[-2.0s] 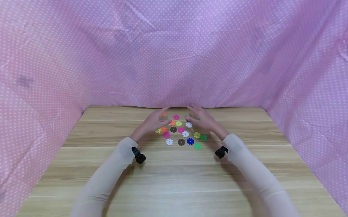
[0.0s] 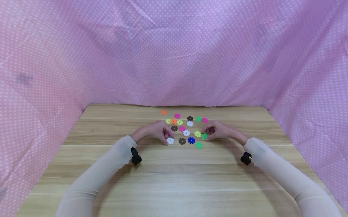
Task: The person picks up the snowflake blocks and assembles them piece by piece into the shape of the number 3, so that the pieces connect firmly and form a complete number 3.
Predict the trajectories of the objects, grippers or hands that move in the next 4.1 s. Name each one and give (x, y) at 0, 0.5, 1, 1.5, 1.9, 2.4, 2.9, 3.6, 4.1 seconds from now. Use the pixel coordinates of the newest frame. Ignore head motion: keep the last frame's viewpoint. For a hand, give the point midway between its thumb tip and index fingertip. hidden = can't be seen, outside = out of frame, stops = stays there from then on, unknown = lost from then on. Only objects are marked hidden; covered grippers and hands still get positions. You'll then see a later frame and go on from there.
white snowflake block: (171, 141) (170, 141) (170, 141) (170, 139) (171, 129) (174, 118) (172, 116) (176, 118) (176, 117)
dark green snowflake block: (204, 137) (204, 136) (204, 136) (202, 136) (196, 126) (189, 117) (185, 115) (182, 117) (182, 117)
left hand: (169, 143) (169, 143) (168, 142) (167, 140) (169, 128) (172, 117) (170, 115) (173, 117) (174, 117)
right hand: (204, 138) (204, 138) (204, 138) (201, 136) (194, 126) (188, 116) (185, 114) (182, 117) (183, 117)

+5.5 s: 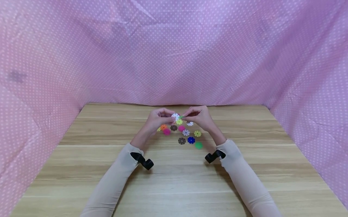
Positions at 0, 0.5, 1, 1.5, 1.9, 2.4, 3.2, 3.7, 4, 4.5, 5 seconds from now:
light green snowflake block: (198, 145) (198, 145) (198, 145) (198, 145) (198, 145) (198, 145) (197, 143) (192, 123) (185, 114) (183, 112) (181, 113)
right hand: (182, 118) (182, 118) (180, 118) (184, 119) (193, 135) (197, 146) (196, 145) (192, 123) (186, 114) (183, 111) (181, 113)

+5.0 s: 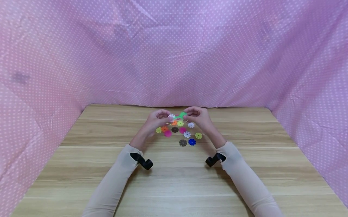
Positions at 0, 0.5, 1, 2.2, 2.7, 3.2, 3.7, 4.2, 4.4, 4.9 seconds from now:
white snowflake block: (172, 118) (171, 118) (171, 118) (171, 119) (171, 120) (170, 130) stops
light green snowflake block: (183, 115) (182, 116) (183, 115) (182, 117) (181, 119) (179, 122) (176, 120) stops
left hand: (170, 117) (172, 118) (172, 117) (173, 119) (173, 120) (176, 123) (174, 122) stops
right hand: (183, 115) (182, 116) (183, 115) (182, 116) (181, 118) (178, 121) (185, 119) (190, 139) (190, 142) (190, 144)

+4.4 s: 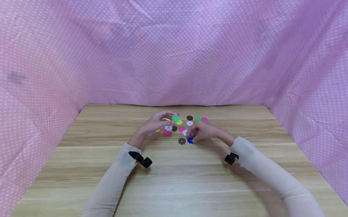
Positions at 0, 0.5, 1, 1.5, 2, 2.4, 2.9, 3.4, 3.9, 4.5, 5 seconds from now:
blue snowflake block: (190, 140) (191, 141) (189, 135) (186, 115) (180, 110) (180, 111) stops
left hand: (174, 119) (174, 119) (171, 116) (169, 113) (172, 113) stops
right hand: (189, 140) (189, 142) (187, 134) (185, 115) (181, 111) (180, 112) stops

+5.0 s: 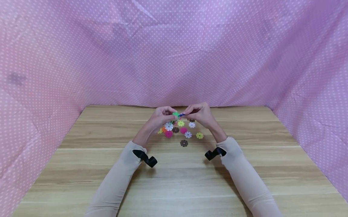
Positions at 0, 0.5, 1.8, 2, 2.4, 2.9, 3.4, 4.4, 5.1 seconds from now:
white snowflake block: (169, 126) (168, 126) (164, 123) stops
yellow snowflake block: (200, 136) (200, 136) (200, 136) (198, 135) (198, 135) (196, 130) (187, 115) (183, 113) (182, 113)
right hand: (182, 116) (180, 116) (197, 136) (197, 136) (198, 136) (195, 129) (188, 112) (183, 111) (182, 112)

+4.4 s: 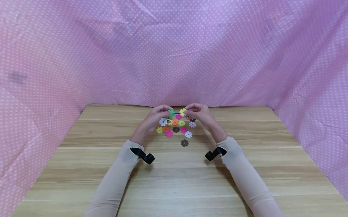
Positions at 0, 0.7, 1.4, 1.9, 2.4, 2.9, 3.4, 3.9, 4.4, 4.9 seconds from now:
white snowflake block: (163, 122) (164, 122) (163, 123) (163, 122) (164, 122) (166, 122) (170, 133) stops
light green snowflake block: (171, 113) (172, 112) (171, 112) (171, 112) (171, 111) (173, 111) (171, 124) stops
left hand: (171, 113) (171, 111) (174, 114) (174, 114) (174, 112) (176, 111) (177, 117) (172, 116) stops
right hand: (184, 111) (183, 112) (183, 112) (183, 113) (183, 111) (183, 109) (182, 115) (185, 128) (183, 142) (182, 144)

